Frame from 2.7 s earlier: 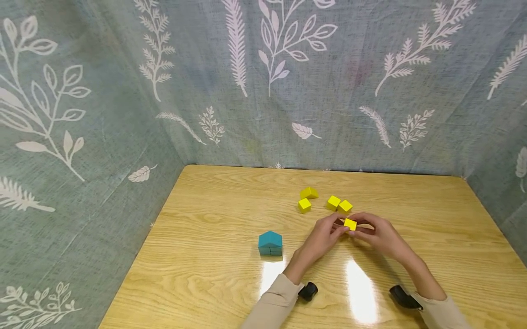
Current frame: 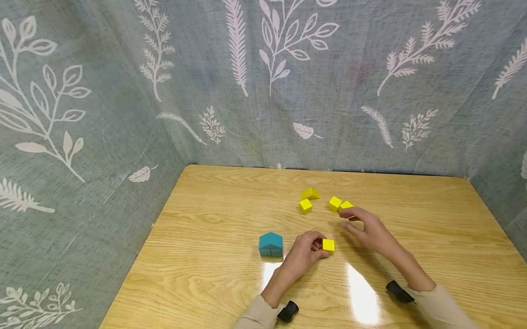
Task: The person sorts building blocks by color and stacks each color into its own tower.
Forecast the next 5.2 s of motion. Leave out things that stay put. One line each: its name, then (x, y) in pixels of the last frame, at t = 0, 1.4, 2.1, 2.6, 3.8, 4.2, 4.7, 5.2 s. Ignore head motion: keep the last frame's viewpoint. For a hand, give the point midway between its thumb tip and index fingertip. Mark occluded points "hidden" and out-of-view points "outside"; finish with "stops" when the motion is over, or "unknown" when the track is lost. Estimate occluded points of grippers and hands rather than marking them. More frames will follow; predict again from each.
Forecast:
yellow cube: (347, 206) (348, 218) (344, 235) (342, 245) stops
right hand: (335, 221) (341, 218) (336, 237) (334, 247) (329, 240) (332, 222) (333, 207) (332, 202)

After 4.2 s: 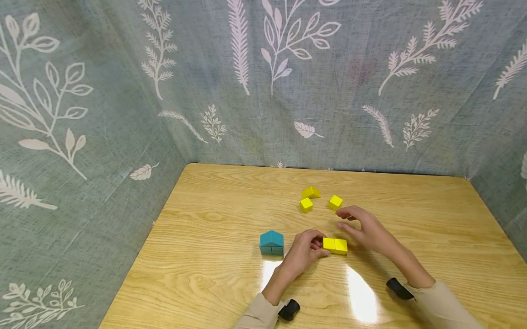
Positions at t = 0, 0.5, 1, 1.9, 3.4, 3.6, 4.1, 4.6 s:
yellow cube: (335, 203) (335, 203) (336, 202) (337, 207) (334, 237) stops
right hand: (332, 221) (333, 206) (333, 201) (334, 208) (329, 238) (326, 242) stops

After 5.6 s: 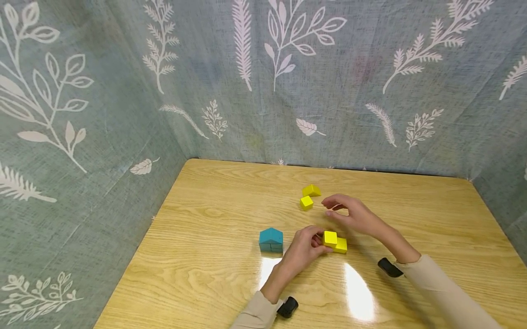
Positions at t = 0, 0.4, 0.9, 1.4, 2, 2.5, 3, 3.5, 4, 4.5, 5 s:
yellow cube: (306, 203) (306, 203) (306, 203) (307, 204) (314, 207) (323, 210) (334, 217) (343, 224) (344, 236) stops
right hand: (319, 209) (313, 204) (305, 203) (300, 204) (306, 207) (317, 212) (327, 218) (337, 226) (337, 238) (335, 243) (335, 239)

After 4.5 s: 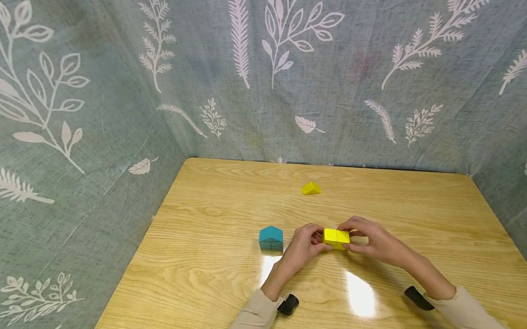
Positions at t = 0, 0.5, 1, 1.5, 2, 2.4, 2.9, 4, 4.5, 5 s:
yellow triangular block: (311, 188) (311, 188) (311, 188) (311, 188) (311, 188) (311, 188) (310, 188) (320, 193) (328, 200) (335, 206)
right hand: (335, 240) (335, 236) (336, 219) (330, 204) (319, 196) (312, 191) (307, 188) (317, 194) (327, 200) (335, 209)

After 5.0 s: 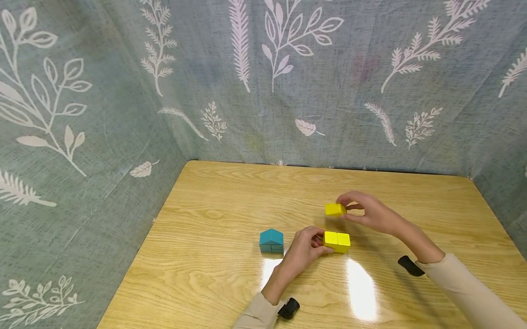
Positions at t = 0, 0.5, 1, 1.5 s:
yellow triangular block: (335, 209) (340, 220) (339, 232) (336, 237)
right hand: (335, 212) (340, 223) (338, 234) (335, 238)

